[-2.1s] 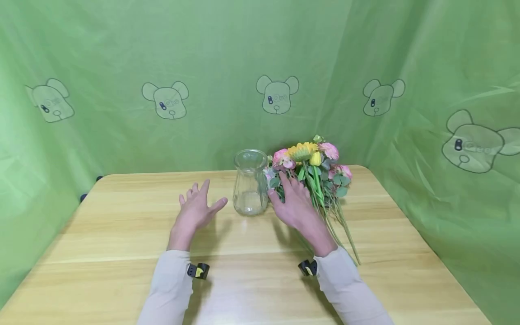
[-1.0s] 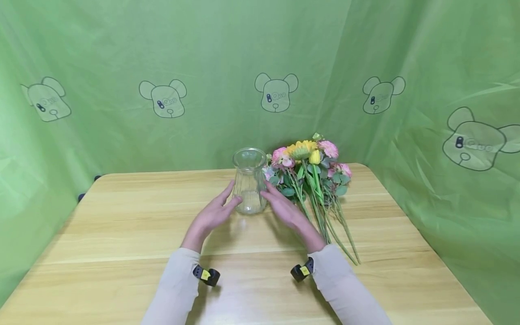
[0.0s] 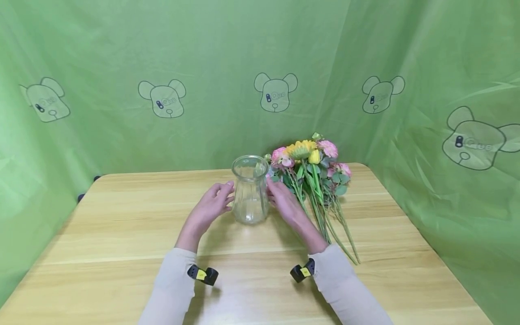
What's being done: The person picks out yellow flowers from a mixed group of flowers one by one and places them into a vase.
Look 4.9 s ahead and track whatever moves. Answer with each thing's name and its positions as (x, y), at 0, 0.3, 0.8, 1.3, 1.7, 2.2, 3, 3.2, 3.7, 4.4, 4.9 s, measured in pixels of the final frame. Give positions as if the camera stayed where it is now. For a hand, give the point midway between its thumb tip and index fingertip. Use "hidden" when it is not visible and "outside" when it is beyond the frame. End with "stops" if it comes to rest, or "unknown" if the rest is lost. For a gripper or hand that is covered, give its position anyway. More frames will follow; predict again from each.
clear glass vase: (250, 191) (250, 195) (248, 201) stops
right hand: (279, 182) (280, 178) (279, 180) (276, 178) (276, 180) (276, 181) (321, 168) (323, 173) (322, 180) stops

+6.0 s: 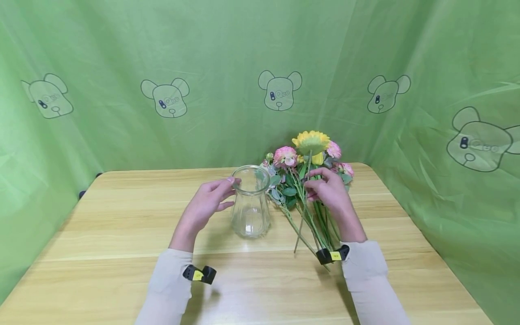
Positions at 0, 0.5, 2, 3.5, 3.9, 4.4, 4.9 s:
yellow sunflower: (311, 144) (311, 145) (310, 143) (310, 116) (321, 95) (330, 76) (312, 84)
right hand: (319, 178) (316, 178) (312, 176) (309, 155) (317, 132) (321, 109) (303, 120)

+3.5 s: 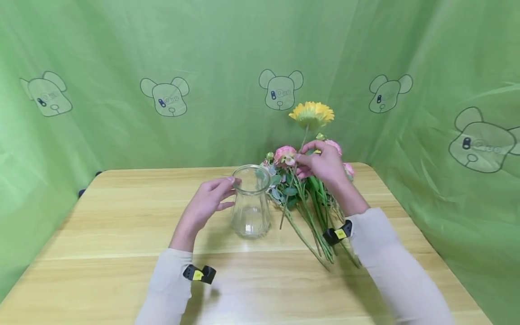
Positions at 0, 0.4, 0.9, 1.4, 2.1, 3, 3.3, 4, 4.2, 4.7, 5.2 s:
yellow sunflower: (311, 116) (323, 94) (332, 76) (314, 83) (272, 100) (229, 125) (226, 129) stops
right hand: (310, 155) (318, 131) (322, 109) (304, 120) (276, 143) (253, 167) (252, 172) (251, 173) (251, 173) (253, 171) (256, 167)

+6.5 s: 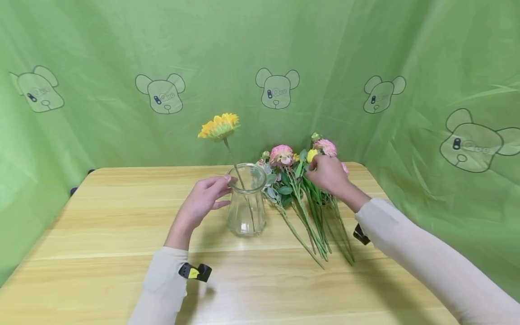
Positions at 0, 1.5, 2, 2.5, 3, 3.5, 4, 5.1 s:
yellow tulip: (311, 159) (315, 181) (315, 170) (313, 167) (311, 163) (308, 160) (306, 155) (295, 148)
right hand: (321, 172) (333, 202) (332, 190) (333, 184) (330, 182) (325, 177) (321, 168) (310, 161)

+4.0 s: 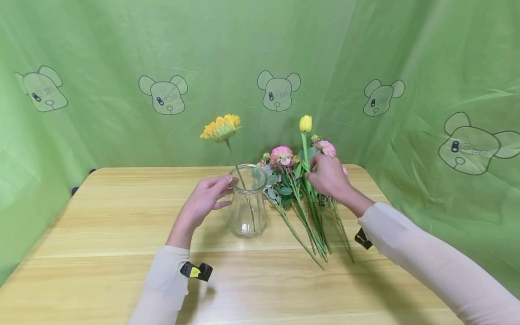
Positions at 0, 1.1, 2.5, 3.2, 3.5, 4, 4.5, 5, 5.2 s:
yellow tulip: (306, 156) (296, 149) (298, 132) (302, 124) (307, 113) (311, 97) (294, 113) (282, 127) (276, 131)
right hand: (321, 170) (310, 162) (310, 140) (312, 129) (316, 120) (317, 106) (303, 122) (291, 136) (286, 141)

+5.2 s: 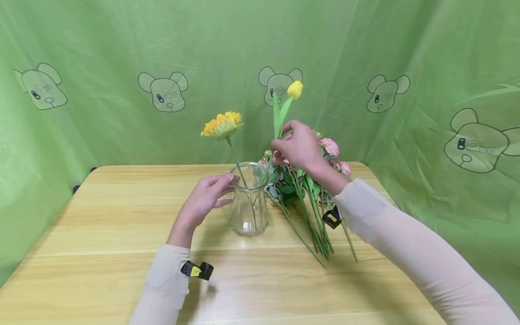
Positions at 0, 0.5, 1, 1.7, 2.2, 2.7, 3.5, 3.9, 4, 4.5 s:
yellow tulip: (278, 128) (265, 133) (254, 143) (246, 150) (243, 154) stops
right hand: (288, 139) (276, 144) (267, 159) (262, 171) (260, 172) (262, 166) (280, 153) (298, 154) (302, 156) (311, 175)

